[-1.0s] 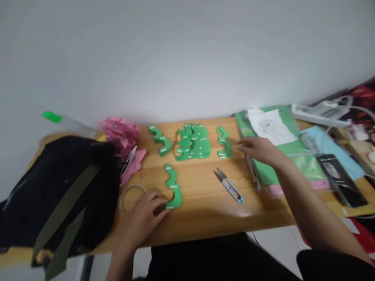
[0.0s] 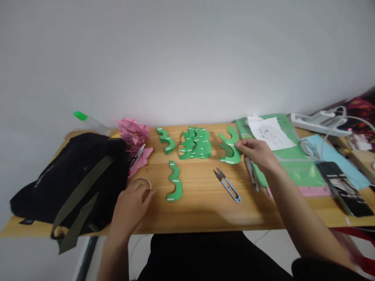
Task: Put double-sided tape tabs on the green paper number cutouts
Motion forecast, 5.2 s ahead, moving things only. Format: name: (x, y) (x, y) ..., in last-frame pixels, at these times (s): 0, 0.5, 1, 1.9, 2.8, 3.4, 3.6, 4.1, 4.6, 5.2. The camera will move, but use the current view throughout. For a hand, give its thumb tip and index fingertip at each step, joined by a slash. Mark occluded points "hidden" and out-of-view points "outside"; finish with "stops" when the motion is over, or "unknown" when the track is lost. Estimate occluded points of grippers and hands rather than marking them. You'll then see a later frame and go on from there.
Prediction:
blue-handled thread snips: (227, 185) (227, 185) (227, 185) (227, 185) (242, 179) (226, 180) (222, 176) (220, 172) (224, 175) (209, 174)
roll of double-sided tape: (140, 187) (138, 196) (183, 237) (202, 247) (198, 208) (200, 190) (200, 186) (199, 183) (146, 181) (137, 192)
green paper 3-shaped cutout: (231, 146) (206, 184) stops
left hand: (154, 191)/(152, 194) (141, 207)/(142, 206) (176, 248)/(176, 242) (201, 256)/(203, 232) (205, 206)/(194, 181) (210, 189)/(205, 170) (209, 185)/(205, 168) (206, 182)/(202, 165) (155, 187)/(153, 167) (184, 189)/(190, 178)
right hand: (232, 146)/(235, 151) (208, 184)/(210, 183) (193, 209)/(181, 198) (211, 212)/(198, 207) (246, 182)/(240, 188) (223, 181)/(215, 178) (220, 178)/(216, 180) (216, 173)/(214, 175) (222, 174)/(218, 170) (195, 180)/(199, 182)

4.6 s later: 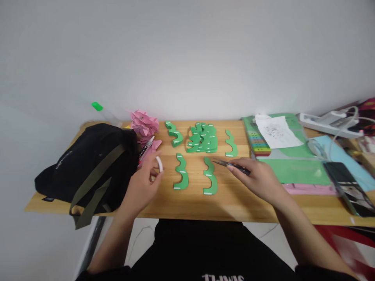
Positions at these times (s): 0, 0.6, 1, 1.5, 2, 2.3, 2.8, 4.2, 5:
blue-handled thread snips: (230, 165) (218, 161) (221, 158) (218, 157) (218, 158) (214, 158) (212, 156) (211, 154) (217, 163)
roll of double-sided tape: (156, 168) (146, 179) stops
small white piece of tape: hidden (203, 168) (208, 165) (207, 158) (201, 147) (205, 148) (206, 149) (205, 147) (208, 157)
left hand: (165, 173)/(163, 155) (194, 174)/(200, 164) (201, 164)/(205, 162) (204, 161)/(206, 163) (203, 149)/(200, 150) (206, 150)/(204, 150) (208, 151)/(205, 152) (206, 149)/(204, 151) (201, 151)/(198, 144)
right hand: (229, 165)/(224, 162) (205, 166)/(207, 170) (209, 165)/(210, 169) (210, 160)/(206, 164) (222, 158)/(214, 169) (217, 159)/(212, 172) (216, 155)/(212, 170) (215, 155)/(213, 171) (218, 168)/(218, 176)

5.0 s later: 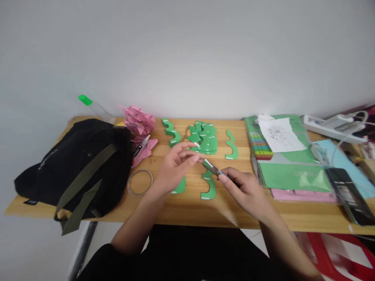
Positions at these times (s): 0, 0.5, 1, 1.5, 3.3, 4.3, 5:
blue-handled thread snips: (217, 172) (218, 181) (222, 178) (221, 167) (262, 152) (244, 193) (233, 192)
small white piece of tape: (207, 163) (206, 177) (209, 177) (208, 175) hidden (206, 180) hidden
left hand: (200, 157)/(197, 148) (202, 171)/(207, 159) (203, 176)/(206, 158) (204, 174)/(202, 156) (225, 161)/(228, 158) (208, 198)/(212, 188) (193, 194)/(194, 176)
right hand: (218, 177)/(218, 184) (217, 186)/(222, 187) (221, 181)/(229, 184) (212, 172)/(214, 176) (249, 150)/(251, 157) (233, 192)/(235, 198) (224, 193)/(226, 192)

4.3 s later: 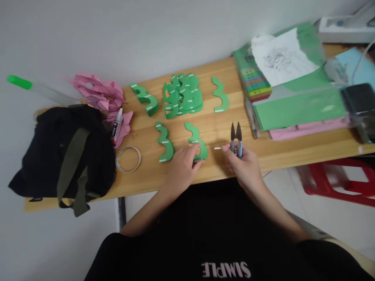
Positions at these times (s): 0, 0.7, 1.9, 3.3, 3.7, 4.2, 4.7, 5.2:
blue-handled thread snips: (236, 142) (224, 144) (206, 130) (212, 134) (216, 141) (214, 146) (209, 147) (209, 148)
green paper 3-shaped cutout: (196, 140) (194, 141) (187, 133) (190, 136) (193, 147) (192, 143) stops
green paper 8-shaped cutout: hidden (188, 144) (181, 132) (185, 140) (185, 141) (185, 145) stops
left hand: (200, 158)/(202, 146) (184, 157)/(177, 138) (196, 154)/(180, 125) (190, 153)/(192, 138) (193, 164)/(198, 150) (194, 172)/(197, 171) (195, 173)/(196, 170) (194, 173)/(197, 168)
right hand: (223, 144)/(227, 151) (213, 147)/(218, 147) (191, 135)/(198, 141) (201, 131)/(200, 139) (199, 145)/(204, 151) (205, 157)/(213, 161) (202, 158)/(209, 159) (202, 159)/(209, 160)

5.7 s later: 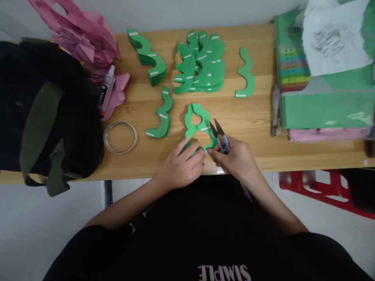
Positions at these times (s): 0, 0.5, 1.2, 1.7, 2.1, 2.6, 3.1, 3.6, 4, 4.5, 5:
blue-handled thread snips: (221, 138) (241, 133) (252, 130) (258, 129) (256, 127) (250, 111) (227, 119) (269, 111) (249, 112) (254, 105) (286, 141)
roll of double-sided tape: (120, 137) (120, 137) (120, 137) (120, 137) (120, 137) (120, 142) (178, 172) (218, 161) (222, 134) (218, 139) (232, 122)
green paper 3-shaped cutout: (204, 129) (204, 124) (217, 129) (223, 126) (221, 135) stops
green paper 8-shaped cutout: (193, 130) (194, 123) (202, 127) (191, 137) (194, 141) stops
small white piece of tape: (205, 130) (205, 126) (224, 127) (228, 126) (222, 127) (222, 127) hidden hidden hidden hidden hidden
left hand: (203, 164)/(206, 158) (208, 148)/(206, 147) (196, 142)/(187, 126) (181, 149)/(180, 130) (177, 149)/(168, 127) (123, 155)/(129, 156) (175, 199)/(179, 172) (222, 222)/(216, 176) (224, 191)/(231, 170) (231, 176)/(228, 169) (204, 154)/(224, 138)
right hand: (209, 149)/(219, 151) (226, 138)/(231, 148) (229, 135)/(242, 156) (234, 137)/(244, 154) (243, 131)/(245, 142) (239, 116)/(244, 134) (191, 144)/(182, 125) (225, 120)/(231, 130) (220, 123)/(233, 143) (224, 119)/(220, 114) (232, 160)/(227, 157)

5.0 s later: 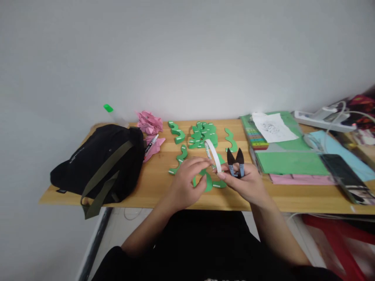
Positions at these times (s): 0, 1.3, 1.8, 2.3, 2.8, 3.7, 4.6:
blue-handled thread snips: (236, 166) (225, 144) (228, 149) (224, 150) (225, 150) (218, 148) (222, 148)
roll of double-sided tape: (213, 158) (205, 149) (203, 148) (206, 150) (204, 153) (158, 160) (158, 160)
small white piece of tape: hidden hidden hidden hidden (205, 139) (207, 154) (208, 147)
left hand: (206, 174)/(214, 166) (207, 156)/(211, 147) (208, 149)/(207, 143) (212, 151)/(213, 143) (206, 154)/(203, 140) (204, 162)/(210, 155) (208, 147)/(206, 149)
right hand: (217, 174)/(217, 177) (210, 149)/(212, 149) (227, 145)/(232, 161) (221, 147)/(229, 162) (221, 147)/(228, 160) (206, 153)/(210, 160) (222, 145)/(214, 151)

